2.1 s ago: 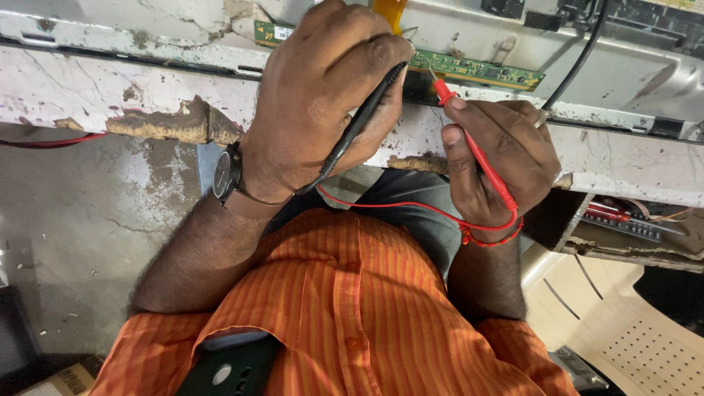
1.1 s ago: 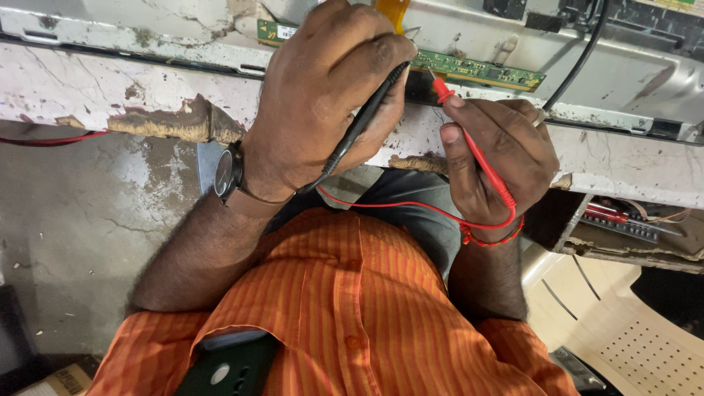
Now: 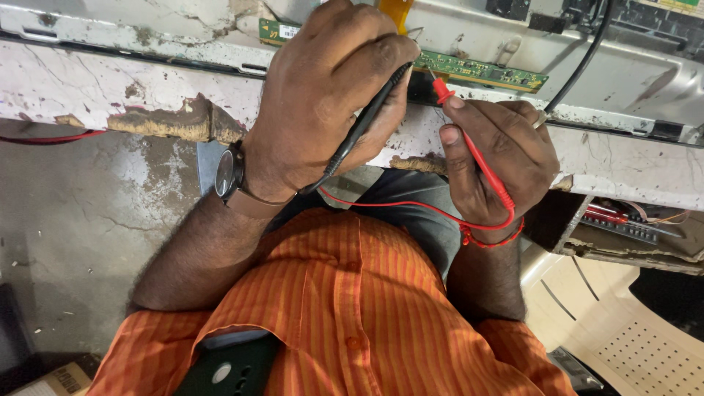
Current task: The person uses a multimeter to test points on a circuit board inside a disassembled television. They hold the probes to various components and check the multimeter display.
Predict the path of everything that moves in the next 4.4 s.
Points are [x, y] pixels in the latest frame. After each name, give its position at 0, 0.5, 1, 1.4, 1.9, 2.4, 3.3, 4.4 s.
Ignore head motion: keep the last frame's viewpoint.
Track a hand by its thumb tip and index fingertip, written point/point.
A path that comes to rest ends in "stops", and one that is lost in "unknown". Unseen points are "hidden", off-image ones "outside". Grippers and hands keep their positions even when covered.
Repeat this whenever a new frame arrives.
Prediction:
red multimeter probe: [472, 148] [470, 148] [473, 145] [475, 145] [473, 146] [465, 151] [455, 148] [446, 144]
right hand: [440, 124]/[454, 105] [438, 123]/[451, 104] [440, 122]/[458, 95] [444, 120]/[460, 98] [437, 120]/[453, 95] [445, 117]/[455, 100] [436, 111]/[443, 92] [428, 111]/[432, 94]

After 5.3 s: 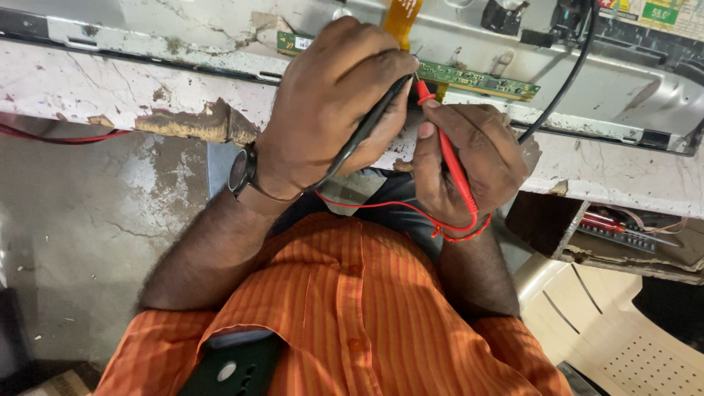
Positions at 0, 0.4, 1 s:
black multimeter probe: [368, 122] [317, 138] [283, 142]
left hand: [398, 87]/[408, 64] [344, 104]/[340, 82] [304, 103]/[292, 82]

